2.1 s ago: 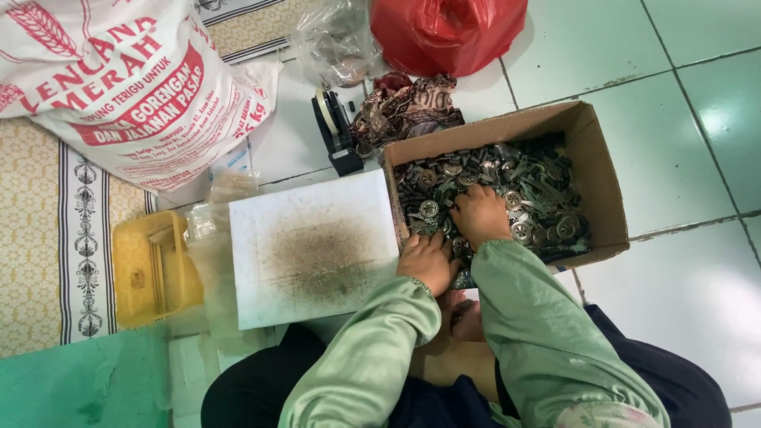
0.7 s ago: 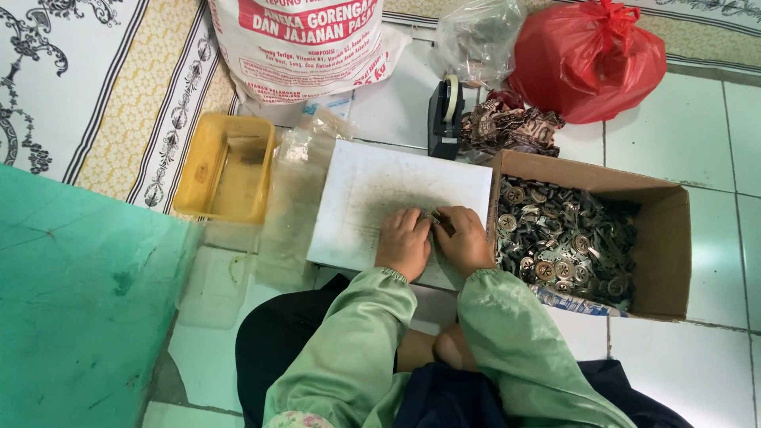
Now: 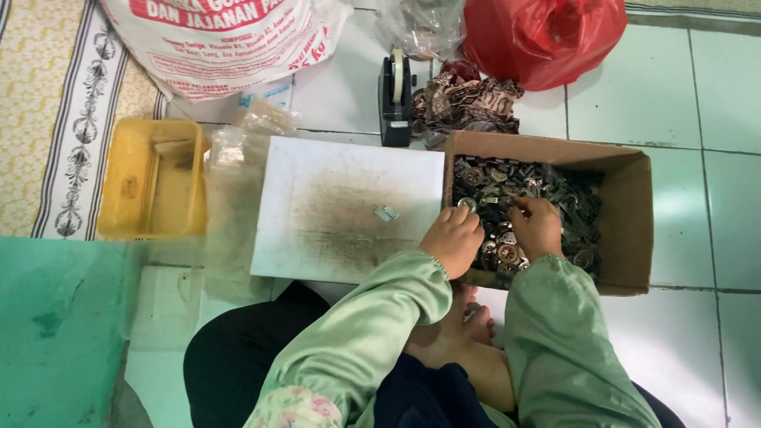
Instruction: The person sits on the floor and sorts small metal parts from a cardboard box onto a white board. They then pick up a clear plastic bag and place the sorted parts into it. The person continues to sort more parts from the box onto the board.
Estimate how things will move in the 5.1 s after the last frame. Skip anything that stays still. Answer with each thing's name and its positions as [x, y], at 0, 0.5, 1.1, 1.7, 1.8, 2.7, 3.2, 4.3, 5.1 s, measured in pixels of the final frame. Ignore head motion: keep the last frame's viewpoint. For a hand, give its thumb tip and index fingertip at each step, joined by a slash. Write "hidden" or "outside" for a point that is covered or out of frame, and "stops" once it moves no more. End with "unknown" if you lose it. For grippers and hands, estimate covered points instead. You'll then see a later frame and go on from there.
left hand: [475, 239]/[474, 233] [485, 205]/[489, 199] [499, 225]/[501, 222] [379, 242]/[378, 238] [378, 235]/[380, 231] [503, 220]/[499, 222] [493, 209]/[500, 205] [505, 216]/[501, 214] [499, 262]/[511, 255]
right hand: [511, 211]/[514, 200] [499, 213]/[504, 203] [519, 222]/[519, 218] [394, 234]/[394, 226] [395, 228]/[396, 220] [522, 218]/[519, 212] [508, 229]/[508, 225] [517, 236]/[512, 231] [540, 272]/[531, 269]

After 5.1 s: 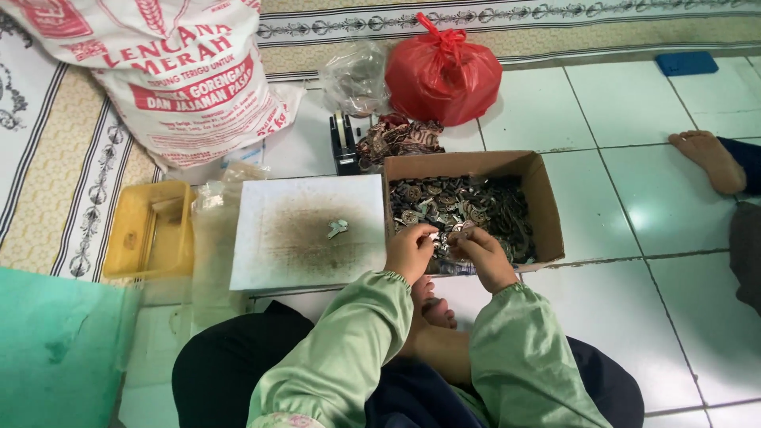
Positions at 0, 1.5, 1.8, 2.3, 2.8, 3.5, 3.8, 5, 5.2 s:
small flat metal clip: [434, 239] [350, 246] [329, 239] [334, 237] [334, 237] [334, 237] [334, 237] [334, 237] hidden
small flat metal clip: [453, 241] [375, 242] [346, 236] [358, 248] hidden hidden hidden hidden hidden
small flat metal clip: hidden hidden hidden hidden hidden hidden hidden [382, 230] [346, 244]
left hand: [428, 239]/[436, 232] [346, 248]/[346, 247] [327, 248]/[325, 249] [351, 259]/[352, 252] [427, 234]/[424, 242] [424, 248]/[420, 251] [424, 246]/[422, 250] [374, 243]/[375, 237] [336, 250]/[338, 246]
right hand: [459, 240]/[452, 239] [378, 246]/[380, 240] [349, 241]/[349, 237] [357, 249]/[352, 244] [473, 232]/[470, 225] [446, 235]/[445, 223] [450, 222]/[456, 215] [389, 227]/[388, 223] [356, 243]/[356, 239]

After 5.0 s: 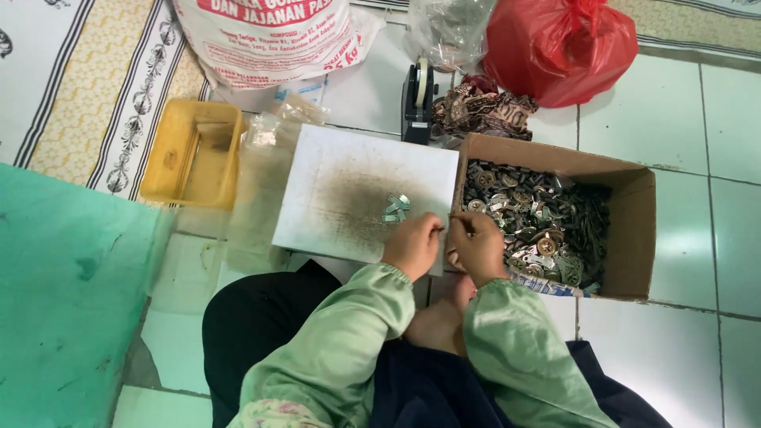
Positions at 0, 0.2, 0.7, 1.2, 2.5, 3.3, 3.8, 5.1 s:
small flat metal clip: [447, 222] [403, 227] [398, 223] [386, 229] [386, 229] [386, 229] [386, 229] hidden
small flat metal clip: hidden hidden hidden hidden hidden hidden [500, 249] [400, 223]
left hand: [434, 234]/[437, 227] [390, 231]/[394, 227] [389, 230]/[390, 228] [492, 264]/[480, 268] [491, 213]/[488, 210] [507, 239]/[504, 242] [493, 252]/[495, 246] [380, 229]/[382, 227]
right hand: [455, 220]/[455, 215] [414, 229]/[414, 224] [408, 225]/[407, 219] [532, 248]/[530, 235] [525, 223]/[533, 216] [549, 238]/[552, 235] [509, 251]/[509, 248] [412, 227]/[407, 220]

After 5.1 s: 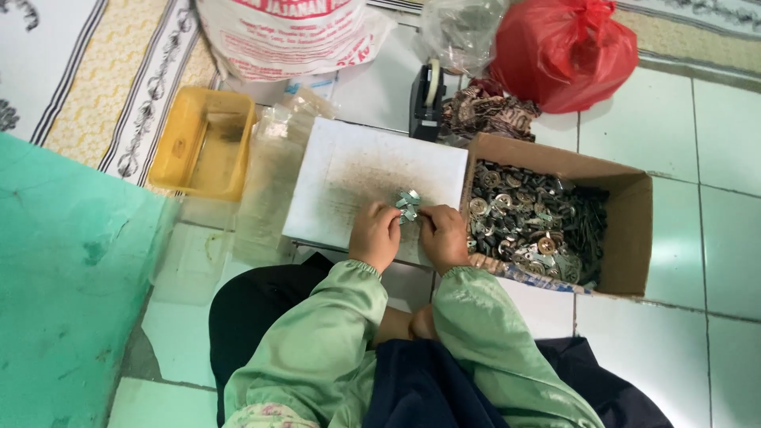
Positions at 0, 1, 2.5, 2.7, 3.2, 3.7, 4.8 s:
small flat metal clip: hidden hidden hidden hidden [504, 222] [403, 214] [386, 209]
left hand: [394, 217]/[396, 215] [488, 236]/[488, 235] [485, 236]/[490, 231] [487, 233]/[490, 230] [501, 221]/[502, 219] [410, 228]/[407, 228] [512, 238]/[512, 234]
right hand: [423, 217]/[419, 209] [529, 229]/[523, 223] [510, 236]/[514, 232] [511, 236]/[512, 233] [510, 231]/[506, 223] [431, 222]/[429, 218] [553, 248]/[546, 239]

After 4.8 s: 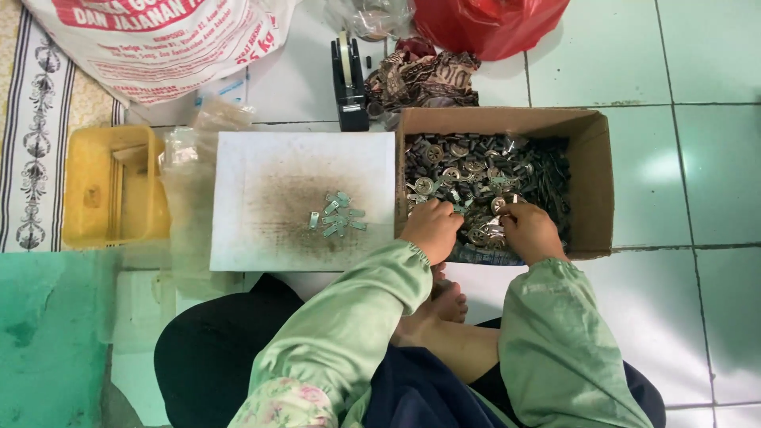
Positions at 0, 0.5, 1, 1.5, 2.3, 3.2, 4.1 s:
left hand: [455, 223]/[456, 217] [434, 223]/[436, 221] [434, 222]/[438, 219] [450, 217]/[448, 220] [331, 228]/[329, 218] [398, 229]/[399, 226] [468, 242]/[472, 229]
right hand: [507, 220]/[501, 211] [472, 214]/[474, 207] [480, 211]/[480, 209] [494, 209]/[495, 205] [363, 214]/[366, 210] [487, 209]/[478, 199] [508, 223]/[502, 217]

